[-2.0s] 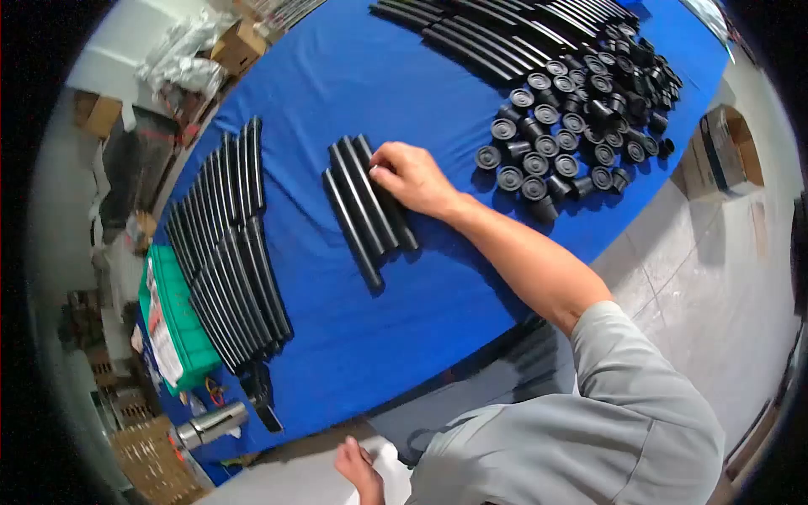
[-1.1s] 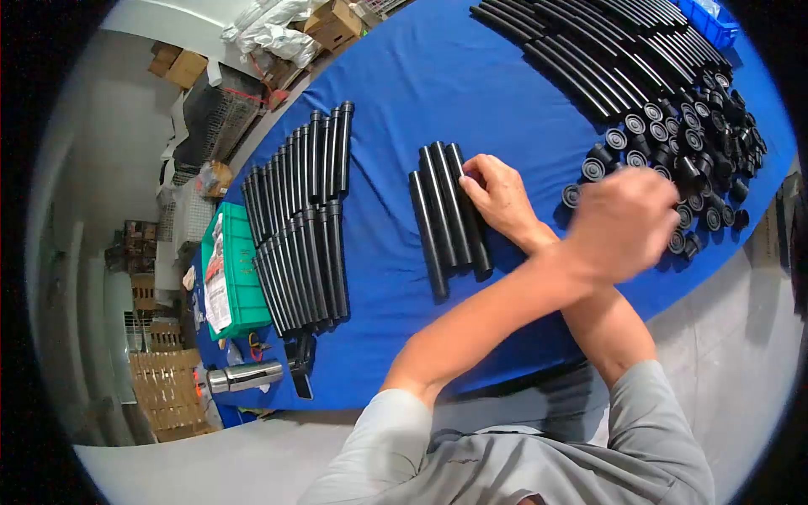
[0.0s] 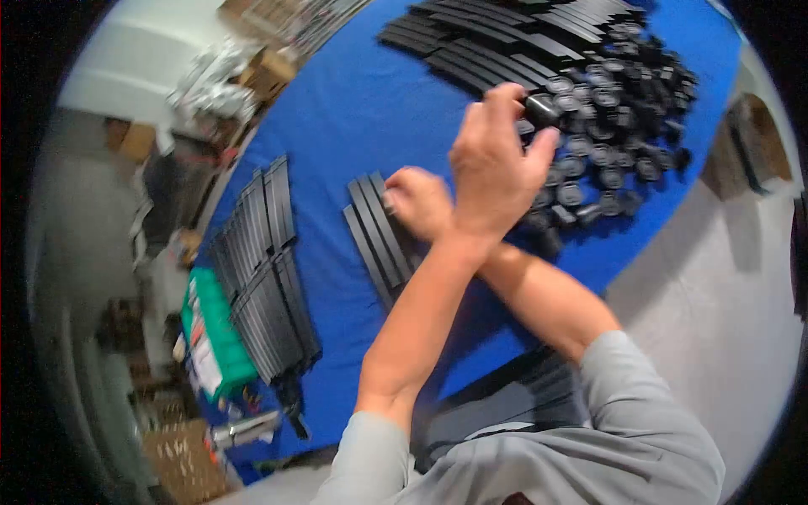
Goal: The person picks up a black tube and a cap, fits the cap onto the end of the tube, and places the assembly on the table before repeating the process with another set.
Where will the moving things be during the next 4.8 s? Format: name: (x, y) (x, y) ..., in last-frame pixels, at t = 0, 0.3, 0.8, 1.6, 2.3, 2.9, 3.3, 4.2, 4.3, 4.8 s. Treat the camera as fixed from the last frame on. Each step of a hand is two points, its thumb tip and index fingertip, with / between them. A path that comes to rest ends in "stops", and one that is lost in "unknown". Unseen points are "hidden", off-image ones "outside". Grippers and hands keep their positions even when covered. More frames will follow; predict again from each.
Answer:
black tube: (369, 259) (369, 259) (369, 259) (310, 353) (361, 356) (376, 375) (372, 378) (355, 368) (357, 373) (362, 377)
black plastic cap: (540, 110) (364, 173) (388, 173) (401, 187) stops
left hand: (538, 132)/(513, 99) (363, 183)/(348, 165) (376, 263)/(334, 244) (310, 364)/(288, 360) (361, 376)/(350, 362) (369, 402)/(373, 377) (361, 396)/(371, 377) (347, 387)/(351, 365) (354, 392)/(357, 368) (353, 385)/(378, 373)
right hand: (390, 189)/(389, 183) (389, 168)/(375, 169) (385, 178)/(381, 173) (403, 197)/(387, 163) (369, 365)/(329, 341) (385, 387)/(354, 381) (378, 386)/(358, 382) (365, 372)/(343, 358) (370, 377)/(349, 368) (371, 374)/(357, 372)

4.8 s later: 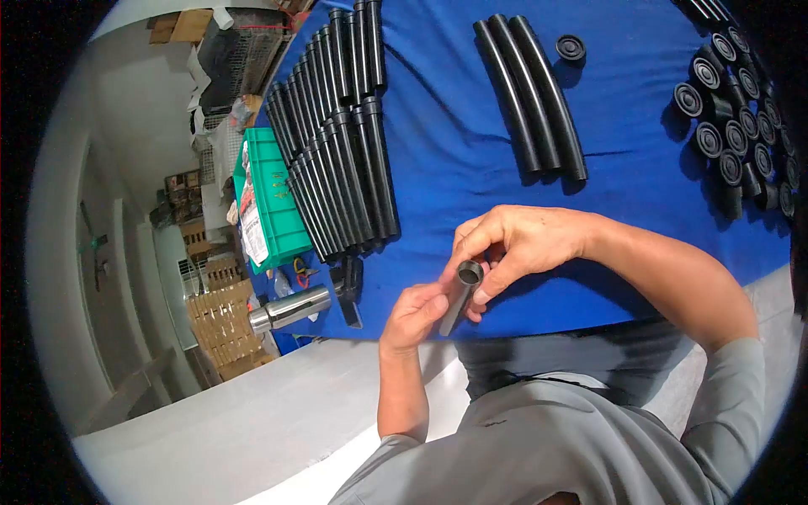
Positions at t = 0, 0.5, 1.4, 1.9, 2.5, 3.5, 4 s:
black tube: (460, 297) (443, 296) (454, 282) (414, 168) (426, 152) (417, 153) (418, 155)
black plastic cap: (571, 49) (571, 49) (571, 49) (571, 49) (567, 57) (516, 104) (516, 110)
left hand: (442, 301)/(474, 285) (380, 316)/(404, 290) (437, 297)/(464, 273) (451, 235)/(444, 214) (443, 142)/(447, 117) (441, 139)/(434, 121) (443, 138)/(434, 123)
right hand: (479, 301)/(456, 290) (481, 281)/(459, 264) (481, 290)/(434, 262) (473, 147)/(466, 146) (570, 65)/(542, 25) (502, 124)/(489, 91) (501, 134)/(491, 100)

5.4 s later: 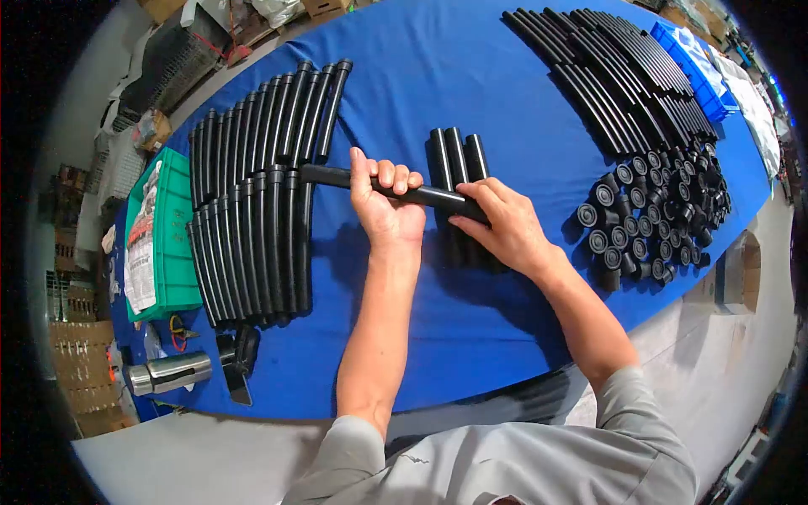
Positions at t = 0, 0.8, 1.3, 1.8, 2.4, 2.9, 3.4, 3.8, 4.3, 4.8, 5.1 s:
black tube: (394, 191) (390, 182) (371, 228) (448, 326) (440, 330) (420, 324) (424, 312) (440, 305) stops
black plastic cap: (477, 210) (478, 214) (465, 249) (503, 364) (506, 369) (494, 354) (490, 347) (510, 349) (508, 348) (502, 357) (508, 353)
left hand: (349, 150)/(371, 175) (356, 142)/(370, 168) (315, 183)/(338, 212) (410, 273)/(424, 306) (402, 280)/(415, 308) (370, 273)/(389, 300) (389, 270)/(410, 289) (445, 297)/(453, 302) (456, 307)/(459, 307) (447, 301)/(444, 306) (452, 304)/(450, 304)
right hand: (457, 220)/(465, 192) (454, 224)/(462, 194) (441, 266)/(448, 236) (483, 369)/(497, 348) (480, 373)/(494, 345) (462, 360)/(471, 340) (471, 351)/(481, 328) (487, 350)/(502, 327) (487, 353)/(500, 327) (479, 360)/(495, 327) (485, 357)/(497, 329)

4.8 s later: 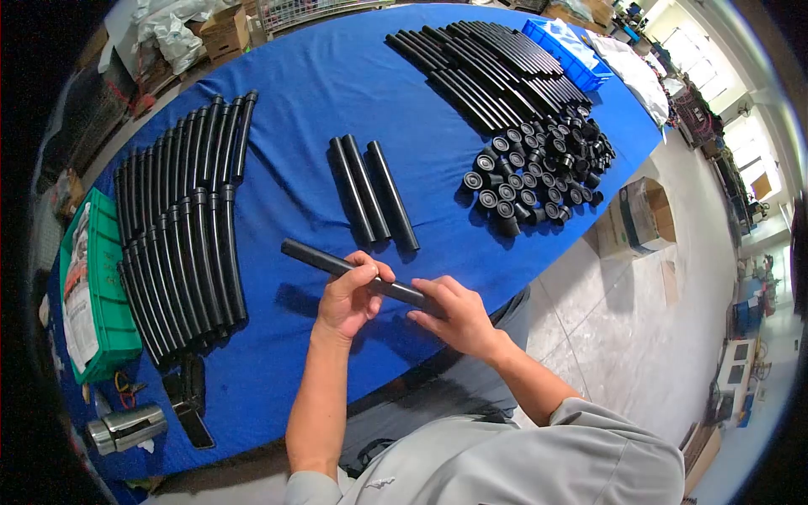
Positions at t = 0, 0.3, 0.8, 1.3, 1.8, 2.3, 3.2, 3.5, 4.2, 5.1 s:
black plastic cap: (432, 307) (436, 303) (439, 302) (436, 301) (434, 305) (448, 310) (438, 309) (438, 308) (443, 306) (436, 313)
right hand: (412, 315)/(417, 281) (417, 312)/(419, 284) (419, 304)/(425, 278) (422, 305)/(426, 285) (428, 310)/(422, 294) (424, 314)/(421, 300) (420, 308)/(423, 285) (419, 317)/(421, 296) (421, 312)/(421, 295) (422, 314)/(418, 304)

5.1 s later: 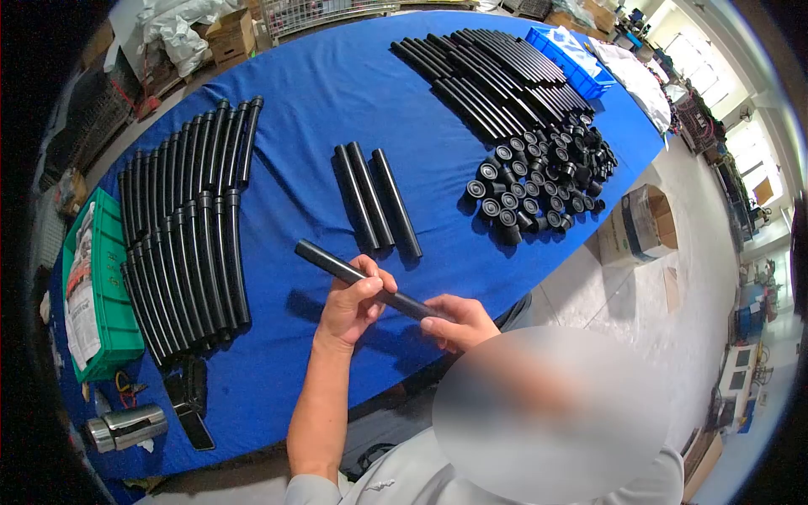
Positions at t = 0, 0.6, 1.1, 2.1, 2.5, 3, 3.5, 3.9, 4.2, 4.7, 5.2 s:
black tube: (375, 285) (379, 284) (375, 286) (369, 291) (369, 295) (408, 269) (367, 298) (137, 175) (140, 173) (145, 171) hidden
black plastic cap: (438, 319) (449, 321) (443, 322) (438, 340) (444, 344) (472, 305) (446, 290) (140, 140) (143, 145) (148, 145) hidden
left hand: (376, 279)/(371, 273) (381, 286)/(376, 274) (376, 285)/(372, 273) (371, 295)/(368, 282) (372, 310)/(368, 293) (326, 272)/(296, 243) (301, 304)/(303, 285) (141, 192)/(131, 197) (145, 187)/(135, 192) (146, 192)/(135, 190) (175, 151)/(169, 152)
right hand: (425, 321)/(421, 311) (426, 323)/(422, 312) (419, 327)/(421, 312) (428, 332)/(417, 324) (428, 330)/(418, 329) (460, 315)/(459, 305) (453, 300)/(438, 270) (457, 271)/(454, 257) (461, 269)/(459, 261) (465, 270)/(462, 265) (457, 269)/(456, 262)

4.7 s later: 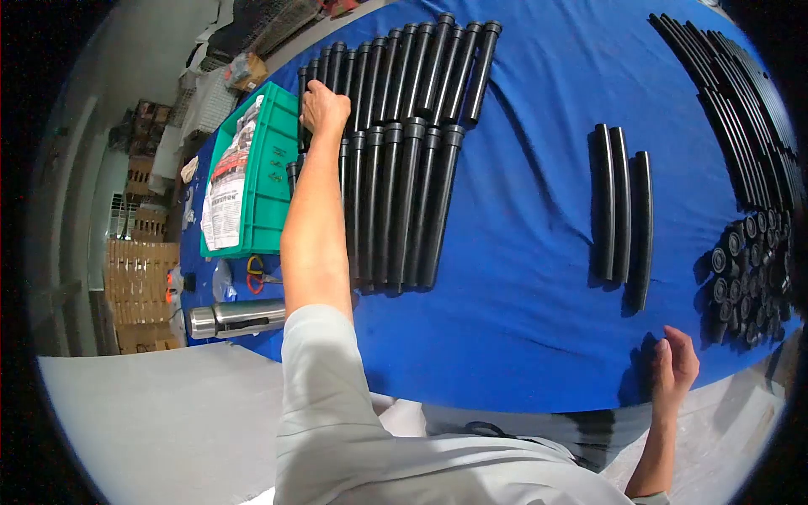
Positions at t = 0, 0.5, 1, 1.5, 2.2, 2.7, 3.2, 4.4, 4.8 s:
black plastic cap: hidden hidden hidden hidden hidden hidden (793, 268) (657, 345) (668, 347)
left hand: (333, 95)/(319, 91) (379, 67)/(368, 66) unknown
right hand: (663, 342)/(665, 333) (661, 344)/(664, 333) (661, 350)/(665, 338) (659, 350)/(662, 341) (665, 351)/(671, 339) (779, 260)/(794, 265) (785, 266)/(796, 265) (645, 348)/(664, 336) (655, 349)/(676, 342)

